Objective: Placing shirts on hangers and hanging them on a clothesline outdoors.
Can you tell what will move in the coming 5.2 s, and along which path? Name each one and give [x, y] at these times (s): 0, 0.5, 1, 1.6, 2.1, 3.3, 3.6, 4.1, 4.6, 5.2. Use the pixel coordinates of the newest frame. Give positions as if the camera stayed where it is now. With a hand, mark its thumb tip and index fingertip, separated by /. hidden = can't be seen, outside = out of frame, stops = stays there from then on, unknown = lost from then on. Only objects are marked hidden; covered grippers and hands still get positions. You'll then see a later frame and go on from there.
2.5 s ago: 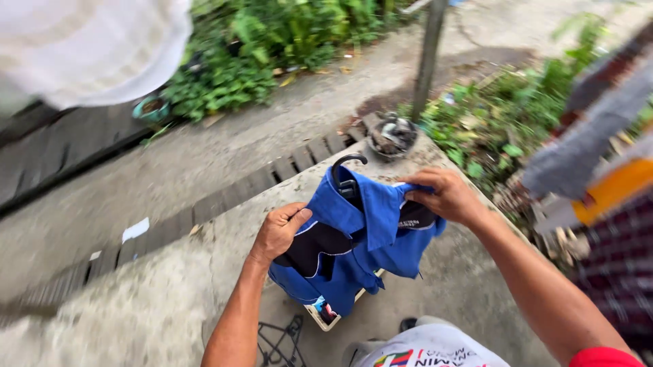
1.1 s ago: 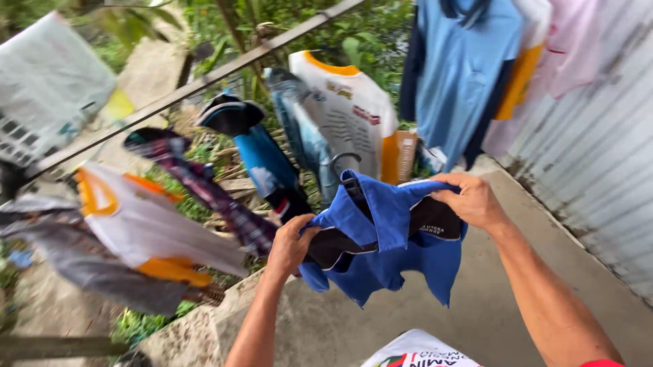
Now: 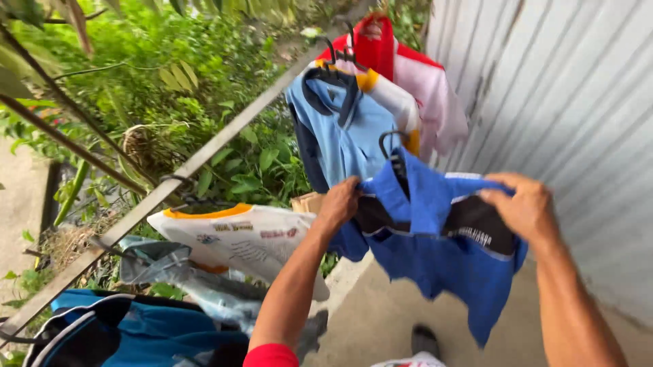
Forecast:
blue and black polo shirt on a hanger: [431, 229] [394, 156] [379, 152] [375, 139] [369, 133] [369, 202] [369, 202] [369, 202] hidden hidden
left hand: [357, 193]/[358, 186] [329, 141]/[329, 130] [318, 126]/[319, 118] [322, 108]/[323, 96] [308, 114]/[312, 100] [333, 260]/[328, 251] outside/[323, 359] outside outside outside
right hand: [487, 197]/[491, 179] [426, 130]/[425, 121] [399, 113]/[399, 106] [405, 122]/[406, 113] [400, 123]/[398, 114] [363, 250]/[353, 241] [346, 312]/[333, 301] outside outside outside

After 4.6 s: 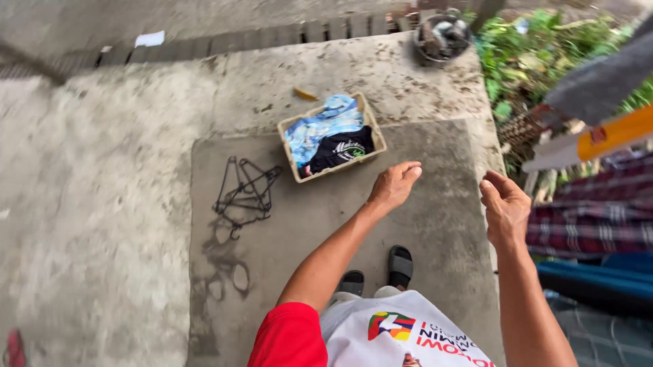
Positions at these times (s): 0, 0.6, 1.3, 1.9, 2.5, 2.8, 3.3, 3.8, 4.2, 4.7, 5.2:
black plastic hanger: [252, 187] [252, 187] [252, 187] [252, 187] [252, 187] [252, 187] [252, 187] [228, 205] [233, 213] [238, 197] [311, 170]
left hand: [417, 172]/[417, 167] [307, 139]/[309, 136] [288, 119]/[292, 120] [282, 142]/[285, 141] [295, 164]/[296, 161] [288, 169]/[289, 166] [257, 201]/[257, 200] [250, 213]/[250, 207] [261, 218]/[256, 214] [264, 192]/[264, 189] [291, 155]/[292, 149]
right hand: [486, 186]/[488, 174] [349, 124]/[353, 118] [308, 121]/[309, 118] [292, 139]/[292, 136] [297, 161]/[294, 156] [293, 168]/[289, 163] [267, 191]/[262, 188] [265, 204]/[261, 201] [271, 203]/[266, 199] [275, 181]/[257, 172] [324, 158]/[323, 154]

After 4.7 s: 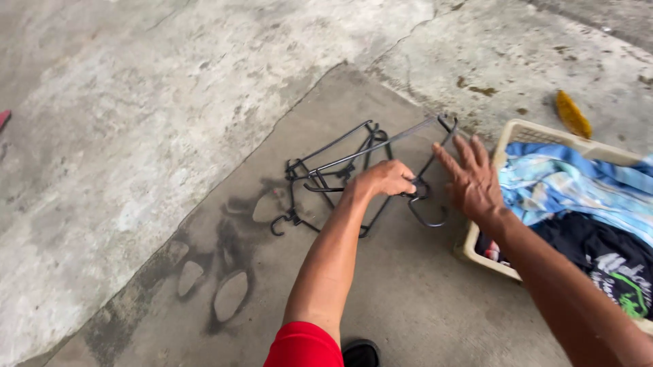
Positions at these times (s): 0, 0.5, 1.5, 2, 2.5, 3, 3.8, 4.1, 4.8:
light blue plaid shirt: [576, 187] [576, 187] [554, 178] [646, 207] outside [630, 206] outside outside outside
black plastic hanger: [393, 165] [636, 228] outside outside outside outside outside outside outside
left hand: [414, 192]/[413, 185] [633, 160]/[647, 146] [516, 193]/[537, 169] outside/[644, 185] outside outside outside [650, 253]/[652, 220] outside
right hand: [449, 188]/[437, 145] [649, 227]/[646, 216] outside outside outside outside outside outside outside

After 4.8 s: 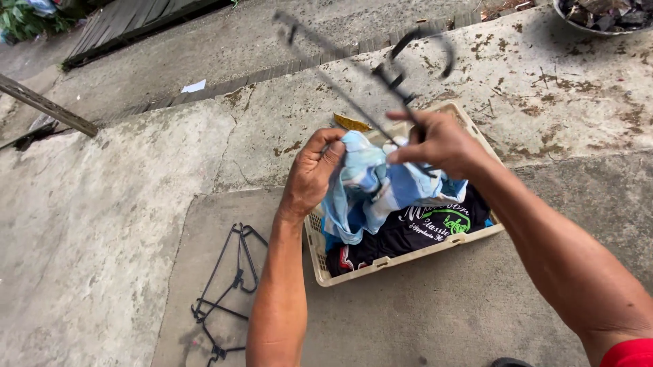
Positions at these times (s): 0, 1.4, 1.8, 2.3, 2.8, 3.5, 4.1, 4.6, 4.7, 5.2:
light blue plaid shirt: [386, 186] [373, 189] [375, 189] [346, 176] [345, 180] [347, 166] [340, 164] [390, 149] [386, 150] [377, 164]
black plastic hanger: [372, 92] [399, 83] [417, 150] [304, 93] [332, 124] [327, 135] [315, 124] [361, 114] [360, 111] [367, 115]
left hand: [341, 145]/[351, 139] [302, 151]/[300, 144] [306, 152]/[303, 140] [250, 143]/[241, 132] [265, 147]/[261, 139] [254, 152]/[255, 138] [250, 148]/[243, 141] [292, 137]/[283, 129] [289, 133]/[277, 128] [276, 141]/[270, 134]
right hand: [392, 166]/[388, 125] [447, 103]/[430, 96] [454, 141]/[449, 139] [476, 57]/[504, 20] [408, 157]/[409, 162] [439, 98]/[439, 92] [430, 127]/[432, 112] [376, 188]/[362, 172] [397, 179]/[386, 168] [442, 99]/[456, 117]

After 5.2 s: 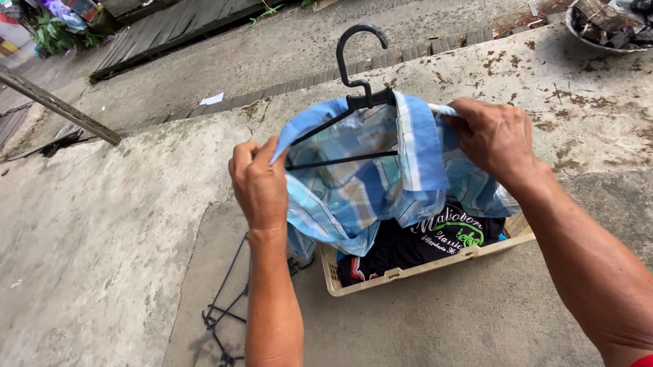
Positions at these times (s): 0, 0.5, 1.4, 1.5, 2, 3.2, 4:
light blue plaid shirt: [383, 173] [383, 163] [360, 165] [419, 183] [417, 233] [418, 238] [423, 240]
black plastic hanger: [373, 124] [376, 118] [403, 156] [406, 161] [415, 174] [408, 176] [408, 176]
left hand: [283, 149]/[277, 143] [348, 192]/[351, 177] [333, 181]/[303, 152] [339, 192]/[323, 174] [353, 251]/[329, 243] [387, 206]/[370, 193] [407, 209]/[407, 195]
right hand: [447, 109]/[461, 127] [455, 109]/[448, 109] [569, 79]/[569, 68] [557, 95]/[557, 78] [469, 176]/[463, 167] [442, 212]/[446, 201] [442, 195]/[440, 193]

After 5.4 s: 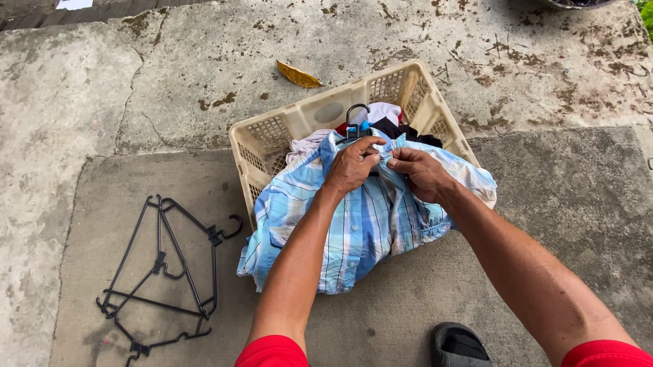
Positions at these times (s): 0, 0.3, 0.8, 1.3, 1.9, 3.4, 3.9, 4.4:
left hand: [377, 158]/[385, 142] [379, 153]/[379, 132] [357, 167]/[351, 154] [366, 160]/[370, 151] [362, 153]/[355, 140] [363, 155]/[351, 136] [366, 153]/[351, 136] [361, 151]/[340, 142]
right hand: [387, 161]/[388, 158] [384, 158]/[388, 158] [393, 148]/[393, 146] [384, 150]/[383, 149] [379, 156]/[375, 151] [369, 167]/[371, 157] [368, 166]/[372, 160] [370, 159]/[373, 157]

